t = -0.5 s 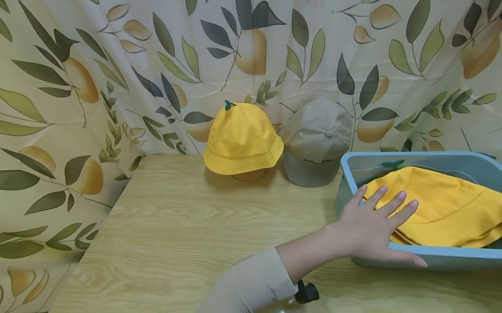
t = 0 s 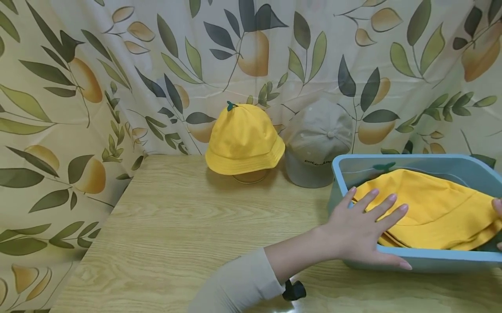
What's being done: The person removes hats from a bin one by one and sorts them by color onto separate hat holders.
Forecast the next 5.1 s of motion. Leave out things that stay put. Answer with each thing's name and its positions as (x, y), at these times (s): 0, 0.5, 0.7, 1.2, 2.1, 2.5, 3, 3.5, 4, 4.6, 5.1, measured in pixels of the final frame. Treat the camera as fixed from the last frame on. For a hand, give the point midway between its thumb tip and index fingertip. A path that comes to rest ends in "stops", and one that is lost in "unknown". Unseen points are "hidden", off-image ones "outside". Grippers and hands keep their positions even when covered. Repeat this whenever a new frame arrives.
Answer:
blue plastic bin: (422, 216) (419, 217) (417, 217) (411, 217) (395, 217) (381, 215) (362, 213) (345, 210) (334, 209) (313, 207) (302, 207)
yellow bucket hat with green sprout: (428, 209) (419, 209) (417, 210) (410, 209) (390, 210) (377, 209) (359, 206) (341, 204) (330, 202) (312, 201) (300, 201)
left hand: (416, 236) (404, 236) (402, 236) (393, 237) (367, 237) (352, 235) (329, 231) (309, 229) (295, 227) unknown

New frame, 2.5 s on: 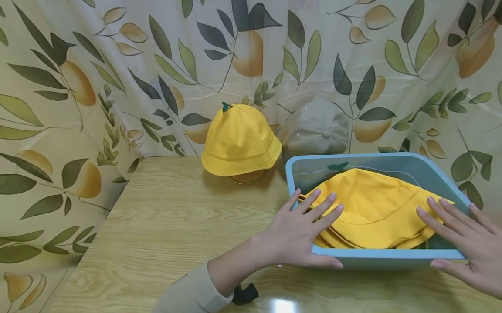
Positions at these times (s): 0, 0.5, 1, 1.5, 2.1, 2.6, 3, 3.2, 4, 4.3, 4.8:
blue plastic bin: (378, 214) (359, 212) (342, 210) (331, 209) (310, 208) (298, 208) (284, 208) stops
yellow bucket hat with green sprout: (373, 208) (355, 205) (338, 204) (327, 202) (309, 202) (297, 202) (282, 203) stops
left hand: (348, 235) (326, 232) (306, 230) (292, 229) unknown
right hand: (427, 237) (403, 237) (384, 239) (382, 234) (361, 231) (346, 232) (332, 235) (331, 236) (320, 174) (308, 168) (303, 174)

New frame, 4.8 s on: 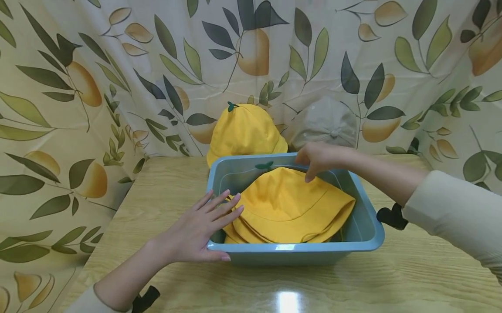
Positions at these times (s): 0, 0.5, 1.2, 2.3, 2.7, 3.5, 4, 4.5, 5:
yellow bucket hat with green sprout: (288, 204) (288, 207) (291, 178) (294, 160) (285, 172) (264, 194) (260, 193) (274, 174) (272, 133)
left hand: (246, 232) (246, 232) (241, 231) (242, 179) (243, 168) (249, 146) (236, 148) (232, 163) (223, 165)
right hand: (310, 175) (299, 179) (309, 152) (321, 128) (320, 141) (269, 145) (299, 154) (312, 131) (339, 92)

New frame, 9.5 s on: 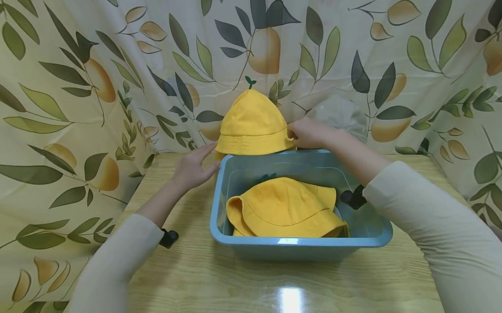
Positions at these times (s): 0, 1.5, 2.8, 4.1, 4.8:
yellow bucket hat with green sprout: (285, 208) (285, 208) (287, 208) (291, 156) (295, 157)
left hand: (227, 154) (253, 205) (252, 208) (249, 184) (243, 178)
right hand: (302, 141) (290, 170) (304, 185) (314, 134) (329, 130)

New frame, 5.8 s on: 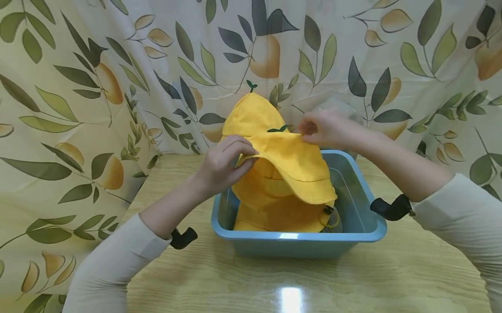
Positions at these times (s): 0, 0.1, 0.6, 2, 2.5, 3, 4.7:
yellow bucket hat with green sprout: (284, 167) (284, 167) (278, 168) (282, 157) (281, 146) (272, 121) (178, 53)
left hand: (265, 157) (266, 154) (267, 129) (246, 164) (238, 161) (224, 133) unknown

